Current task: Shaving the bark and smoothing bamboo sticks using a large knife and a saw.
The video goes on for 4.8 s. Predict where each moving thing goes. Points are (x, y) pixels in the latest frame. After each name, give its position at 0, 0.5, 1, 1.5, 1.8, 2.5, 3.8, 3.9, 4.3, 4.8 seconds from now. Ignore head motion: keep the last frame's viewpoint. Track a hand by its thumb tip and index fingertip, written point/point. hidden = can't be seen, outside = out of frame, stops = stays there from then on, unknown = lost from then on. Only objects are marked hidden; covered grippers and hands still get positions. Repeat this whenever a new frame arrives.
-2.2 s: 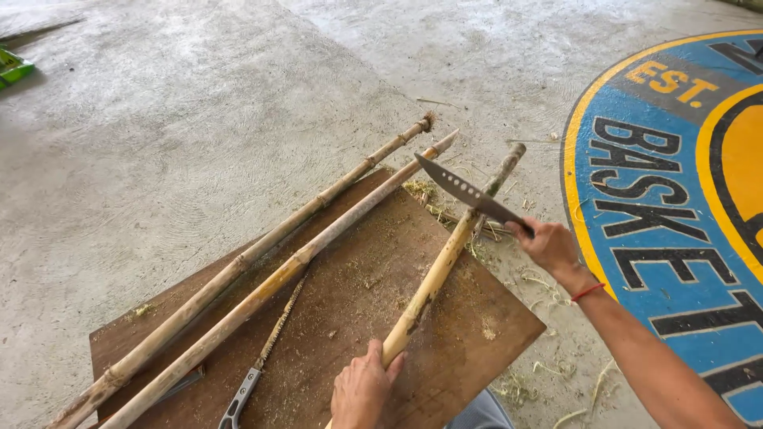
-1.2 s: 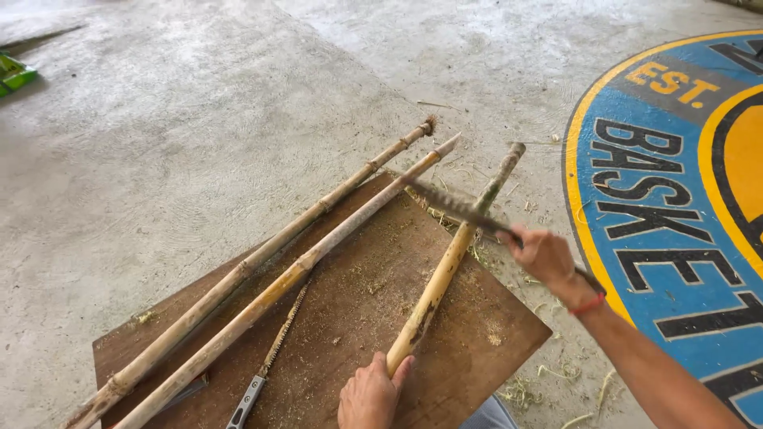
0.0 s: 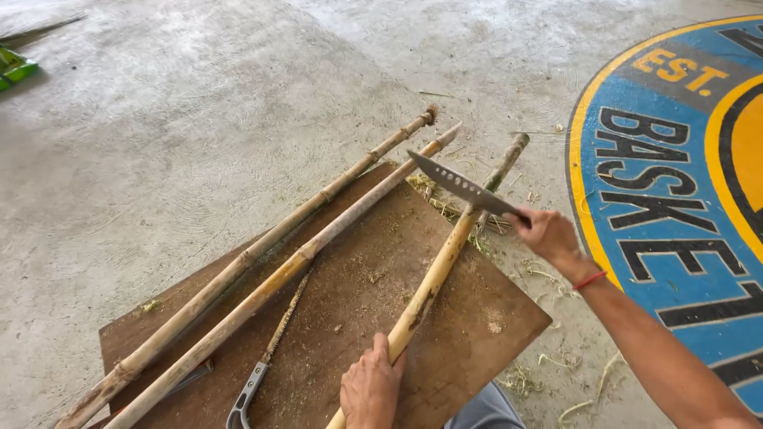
large knife with perforated blade: (491, 204) (498, 218) (489, 215) (483, 239) (485, 236) (502, 229) (455, 282) (461, 280) (464, 266) (480, 245)
thick, partly shaved bamboo stick: (438, 273) (442, 276) (436, 277) (437, 273) (436, 273) (443, 266) (445, 259) (445, 260) (437, 273) (436, 278)
left hand: (404, 355)/(381, 355) (407, 357)/(384, 361) (410, 338)/(383, 343) (411, 339)/(383, 345) (409, 340)/(383, 342) (410, 336)/(385, 337) (410, 340)/(387, 335) (410, 340)/(387, 334) (408, 338)/(383, 342) (406, 347)/(381, 344)
right hand: (504, 226)/(512, 226) (511, 242)/(518, 244) (504, 231)/(515, 234) (500, 255)/(510, 259) (505, 256)/(509, 255) (516, 245)/(524, 241) (488, 291)/(488, 286) (487, 290)/(494, 290) (497, 275)/(495, 273) (498, 259)/(505, 263)

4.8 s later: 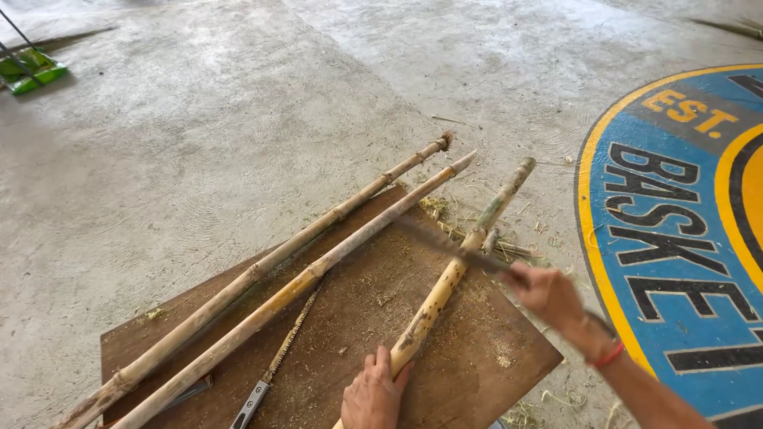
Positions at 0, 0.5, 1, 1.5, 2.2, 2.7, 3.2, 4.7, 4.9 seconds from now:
large knife with perforated blade: (484, 261) (482, 258) (491, 254) (487, 250) (465, 298) (460, 292) (458, 294) (486, 267) (480, 280)
right hand: (502, 275)/(509, 279) (502, 275)/(511, 280) (509, 270)/(518, 270) (505, 264)/(513, 271) (496, 303)/(505, 297) (494, 302)/(499, 300) (489, 306)/(491, 302) (507, 280)/(517, 282) (503, 292)/(509, 288)

